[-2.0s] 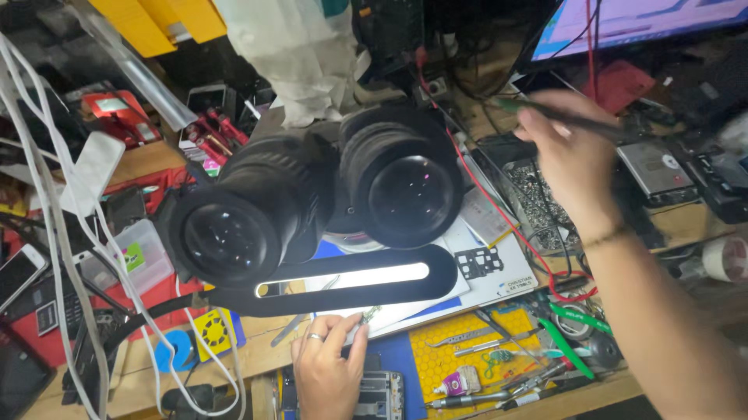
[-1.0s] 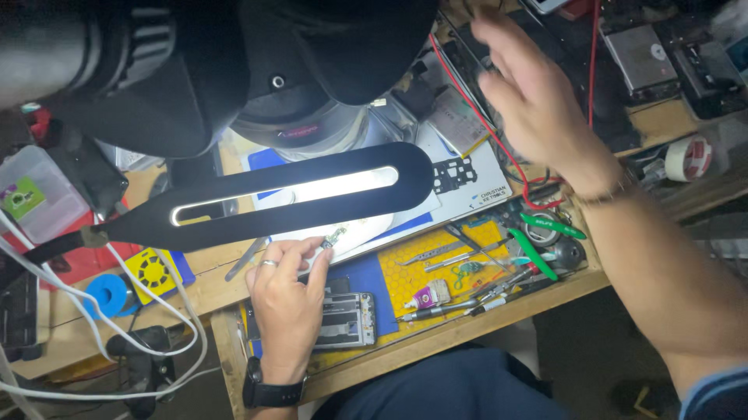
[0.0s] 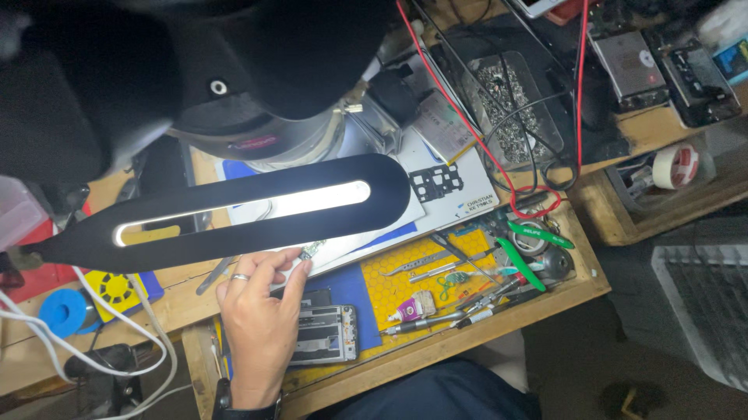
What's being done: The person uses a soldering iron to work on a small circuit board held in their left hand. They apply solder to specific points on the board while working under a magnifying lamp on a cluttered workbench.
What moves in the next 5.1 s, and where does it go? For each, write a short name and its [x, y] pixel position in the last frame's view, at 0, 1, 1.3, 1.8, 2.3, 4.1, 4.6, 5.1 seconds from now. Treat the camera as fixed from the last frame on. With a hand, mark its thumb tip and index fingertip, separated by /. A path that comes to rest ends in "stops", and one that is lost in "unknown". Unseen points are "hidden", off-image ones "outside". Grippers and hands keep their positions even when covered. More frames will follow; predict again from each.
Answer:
right hand: [533, 373]/[524, 365] [513, 311]/[506, 307] [500, 307]/[479, 302] [481, 314]/[487, 309] [486, 311]/[488, 301] unknown

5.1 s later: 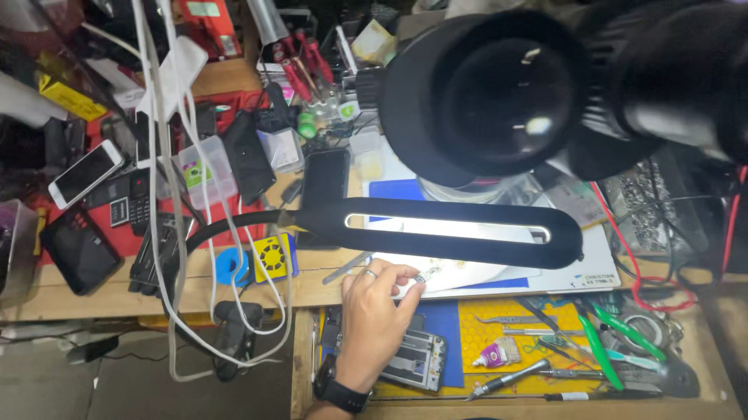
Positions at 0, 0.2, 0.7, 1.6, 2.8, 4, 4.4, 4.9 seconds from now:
cotton swab: hidden [496, 303] [447, 276] [443, 271] [442, 271] [444, 271] [452, 274] [446, 268]
right hand: [687, 268]/[684, 254] [515, 308]/[510, 294] [447, 282]/[444, 268] [444, 279]/[442, 269] [445, 278]/[445, 271] [446, 279]/[447, 269] stops

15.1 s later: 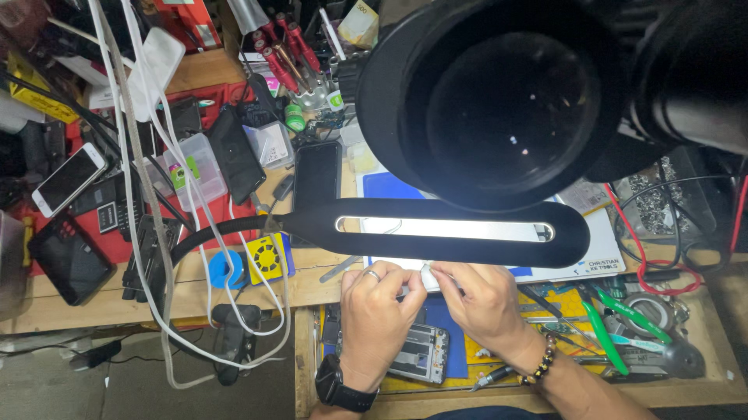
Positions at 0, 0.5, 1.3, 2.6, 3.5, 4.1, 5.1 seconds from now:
cotton swab: [439, 270] [437, 270] [470, 269] [541, 342] [536, 385] [531, 419] hidden
left hand: [419, 280]/[411, 286] [421, 281]/[414, 284] [428, 288]/[416, 280] [487, 320]/[503, 275] [476, 316]/[500, 277] stops
right hand: [435, 274]/[435, 266] [439, 274]/[437, 267] [456, 268]/[456, 260] [548, 342]/[549, 334] outside outside [554, 323]/[551, 303]

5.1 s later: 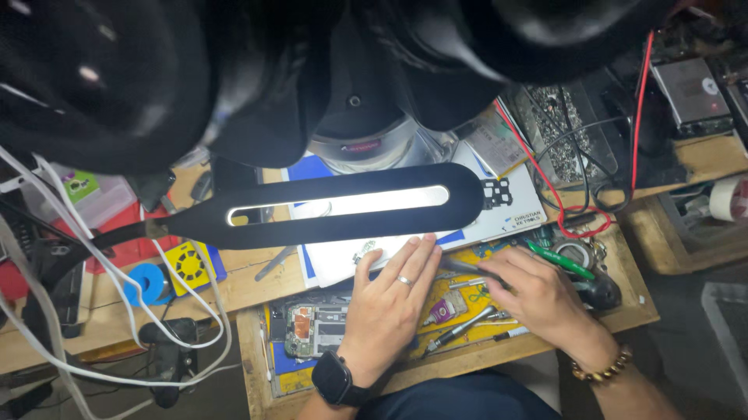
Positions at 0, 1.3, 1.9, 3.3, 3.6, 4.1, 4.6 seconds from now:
small green circuit board: [363, 252] [363, 252] [362, 255] [345, 258] stops
left hand: [420, 286]/[435, 245] [378, 296]/[385, 272] [362, 269]/[352, 257] [338, 271]/[334, 256] [338, 271]/[334, 254] [339, 269]/[334, 254] [346, 271]/[335, 259]
right hand: [491, 281]/[486, 263] [493, 225]/[495, 215] [460, 291]/[454, 281] [448, 299]/[446, 290] [448, 300]/[448, 292] [454, 307]/[456, 300] [475, 298]/[476, 286]

